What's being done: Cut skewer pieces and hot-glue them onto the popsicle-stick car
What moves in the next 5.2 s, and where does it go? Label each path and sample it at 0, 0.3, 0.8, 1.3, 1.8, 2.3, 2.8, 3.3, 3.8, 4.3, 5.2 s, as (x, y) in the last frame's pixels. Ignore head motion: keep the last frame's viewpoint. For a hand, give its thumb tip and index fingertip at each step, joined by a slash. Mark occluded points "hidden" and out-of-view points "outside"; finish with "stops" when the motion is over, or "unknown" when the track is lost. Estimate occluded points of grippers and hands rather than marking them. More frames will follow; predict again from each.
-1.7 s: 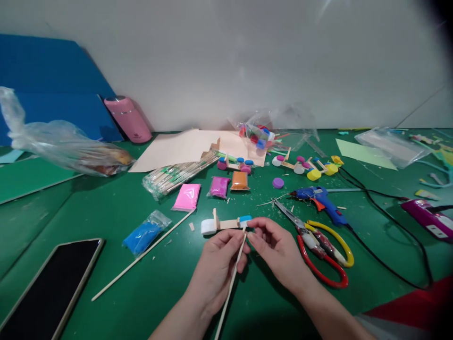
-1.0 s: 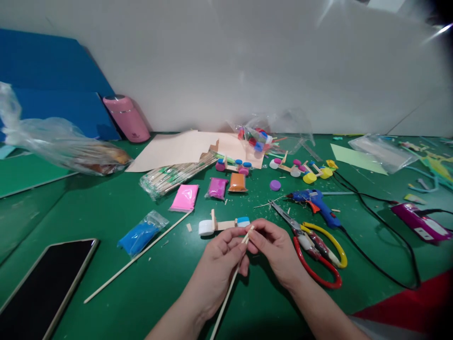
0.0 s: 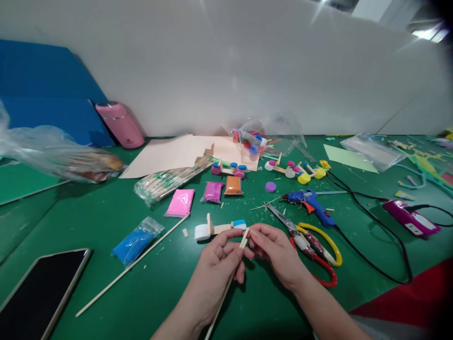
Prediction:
long wooden skewer: (224, 296) (225, 296) (227, 298) (227, 299) (229, 300) (245, 271) (249, 257) (249, 257) (248, 256) (251, 254) (252, 255)
short wooden skewer piece: (245, 239) (245, 239) (250, 235) (249, 235) (262, 215) (240, 224) (239, 223) (240, 224) (239, 223) (249, 217) (237, 223)
left hand: (249, 247)/(246, 233) (249, 247)/(245, 234) (248, 245)/(247, 253) (247, 243)/(245, 256) (253, 249)/(250, 260) (253, 262)/(258, 266) (249, 258)/(254, 259) (248, 260)/(253, 260) (247, 260)/(252, 259) (247, 260)/(253, 258) (247, 263)/(250, 267)
right hand: (250, 232)/(244, 238) (250, 236)/(247, 238) (245, 236)/(252, 249) (246, 237)/(250, 249) (263, 217)/(258, 218) (248, 223)/(244, 223) (245, 224)/(240, 224) (248, 224)/(239, 215) (248, 224)/(238, 213) (252, 219)/(242, 207) (242, 221)/(231, 206)

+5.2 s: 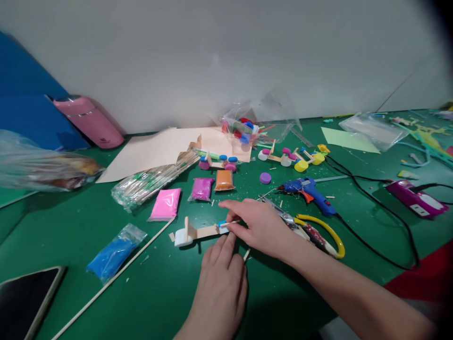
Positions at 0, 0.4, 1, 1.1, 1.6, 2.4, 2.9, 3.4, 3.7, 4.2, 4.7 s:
long wooden skewer: (246, 257) (245, 257) (225, 259) (225, 259) (225, 258) (225, 258) (224, 259) (227, 260) (168, 307) (166, 312) (166, 312)
short wooden skewer piece: (226, 224) (224, 225) (223, 227) (222, 227) (222, 225) (220, 225) (220, 224) (240, 213) (248, 239) (252, 249) (244, 259)
left hand: (240, 267)/(244, 271) (239, 268)/(243, 271) (221, 271)/(224, 267) (220, 270)/(225, 266) (220, 269)/(224, 266) (219, 271)/(224, 267) (218, 271)/(224, 270) (218, 272)/(224, 275) (226, 266)/(232, 263) (249, 250)/(254, 270) (244, 258)/(249, 271)
right hand: (233, 222)/(219, 206) (229, 222)/(215, 208) (227, 225)/(214, 204) (227, 224)/(213, 204) (228, 223)/(213, 202) (229, 224)/(214, 199) (229, 223)/(213, 200) (244, 220)/(235, 191) (252, 234)/(247, 214) (283, 247)/(280, 222) (322, 254)/(313, 232)

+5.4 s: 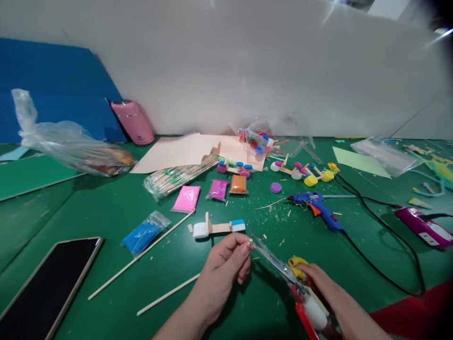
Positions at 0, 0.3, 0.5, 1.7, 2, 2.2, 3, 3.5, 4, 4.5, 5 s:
short wooden skewer piece: (249, 244) (253, 246) (252, 246) (254, 248) (255, 248) (253, 248) (254, 256) (253, 257) (253, 257) (249, 258) (250, 261)
scissors with red and yellow handles: (300, 289) (298, 290) (295, 288) (292, 293) (292, 293) (293, 293) (295, 299) stops
left hand: (248, 243)/(253, 249) (251, 248)/(257, 253) (254, 250)/(259, 257) (256, 253)/(260, 259) (257, 253)/(261, 260) (255, 253)/(260, 262) (256, 261)/(260, 273) (258, 261)/(260, 270) (257, 261)/(261, 273) (254, 261)/(255, 272) (261, 269)/(265, 283)
right hand: (310, 328)/(292, 269) (303, 328)/(288, 267) (304, 323)/(285, 267) (294, 317)/(281, 277) (293, 314)/(280, 277) (291, 314)/(280, 276) (294, 318)/(281, 290) (292, 320)/(283, 288) (290, 317)/(285, 288) (291, 318)/(284, 286) (289, 315)/(282, 287)

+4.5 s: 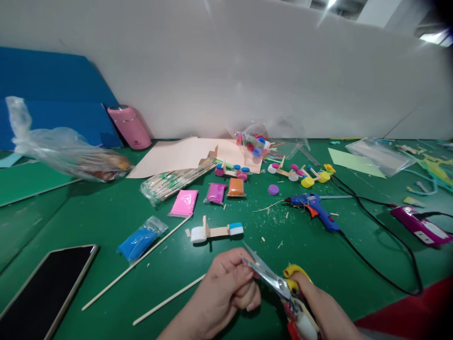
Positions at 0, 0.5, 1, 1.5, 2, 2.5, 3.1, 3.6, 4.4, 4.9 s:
short wooden skewer piece: (247, 262) (248, 265) (251, 253) (249, 254) (250, 257) (254, 264) (250, 255) (250, 253) (251, 257) (259, 268)
scissors with red and yellow handles: (294, 301) (296, 301) (297, 293) (293, 292) (294, 300) (294, 303) (295, 293) (291, 296) (291, 303) (294, 303)
left hand: (253, 265)/(253, 276) (259, 272)/(264, 287) (249, 251)/(254, 260) (251, 254)/(256, 263) (251, 258)/(253, 272) (253, 260)/(253, 275) (250, 256)/(255, 266) (250, 256)/(253, 267) (252, 260)/(254, 273) (258, 266)/(259, 282)
right hand: (291, 322)/(284, 289) (289, 319)/(282, 290) (293, 322)/(285, 278) (287, 320)/(283, 280) (282, 323)/(281, 284) (280, 312)/(283, 294) (290, 323)/(285, 286) (284, 323)/(284, 294) (280, 318)/(284, 295) (282, 314)/(284, 297)

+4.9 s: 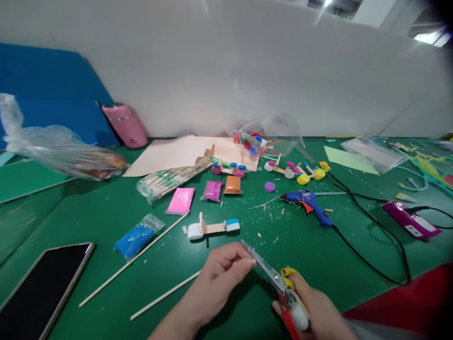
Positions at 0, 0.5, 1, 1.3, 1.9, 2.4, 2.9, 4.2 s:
long wooden skewer: (190, 279) (190, 279) (190, 279) (190, 279) (189, 281) (201, 280) (221, 295) (225, 296)
short wooden skewer piece: (253, 262) (246, 247) (248, 249) (247, 247) (252, 235) (250, 249) (250, 243) (245, 244)
scissors with red and yellow handles: (288, 296) (301, 247) (300, 241) stops
left hand: (252, 260)/(253, 276) (245, 245)/(254, 240) (247, 246)/(250, 250) (248, 246)/(248, 260) (225, 260)/(226, 258) (230, 251)/(231, 260) (248, 242)/(246, 253) (244, 246)/(242, 260)
right hand: (277, 307)/(279, 291) (299, 254)/(301, 246) (273, 249)/(264, 241) (253, 243)/(247, 249) (256, 227)/(252, 228) (252, 244)/(249, 245) (251, 237)/(247, 240) (242, 240)/(245, 247)

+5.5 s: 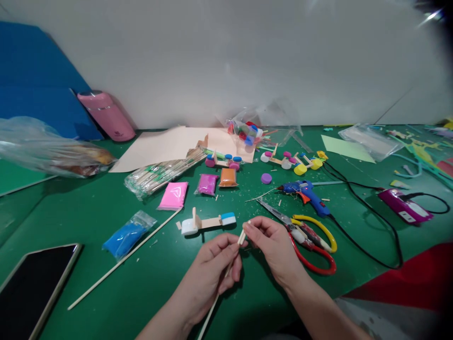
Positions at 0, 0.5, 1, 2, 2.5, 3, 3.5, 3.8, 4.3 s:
right hand: (243, 226)/(246, 233) (242, 225)/(244, 232) (246, 223)/(241, 234) (242, 226)/(242, 235) (241, 228)/(242, 236) (240, 230)/(241, 238) (240, 229)/(234, 235) stops

